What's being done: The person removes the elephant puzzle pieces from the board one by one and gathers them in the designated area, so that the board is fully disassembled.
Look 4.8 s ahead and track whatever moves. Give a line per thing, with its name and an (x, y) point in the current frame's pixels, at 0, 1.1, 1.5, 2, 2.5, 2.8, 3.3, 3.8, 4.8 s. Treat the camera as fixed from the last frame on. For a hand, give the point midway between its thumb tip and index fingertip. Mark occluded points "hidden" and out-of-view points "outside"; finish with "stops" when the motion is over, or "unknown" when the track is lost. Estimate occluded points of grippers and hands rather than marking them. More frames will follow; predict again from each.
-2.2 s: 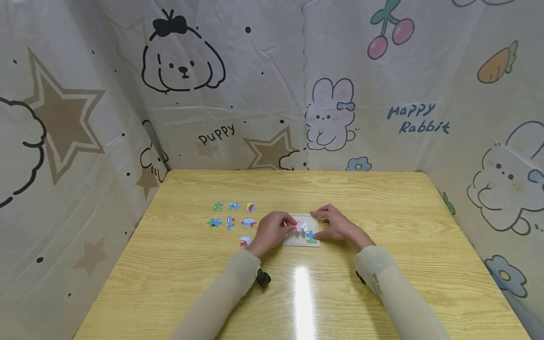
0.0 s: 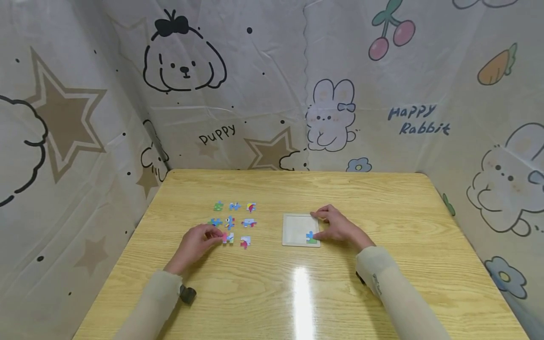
left hand: (224, 237) (223, 239) (225, 235) (276, 230) (306, 237) stops

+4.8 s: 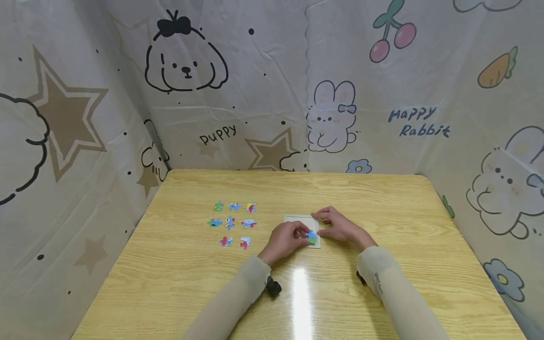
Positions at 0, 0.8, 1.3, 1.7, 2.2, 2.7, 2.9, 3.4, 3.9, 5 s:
blue and green corner puzzle piece: (312, 238) (280, 232) (256, 233) (234, 236) (216, 238) (210, 239) stops
left hand: (308, 235) (278, 232) (254, 231) (232, 234) (215, 235) (210, 238) (208, 238) (208, 238) (208, 238) (204, 222)

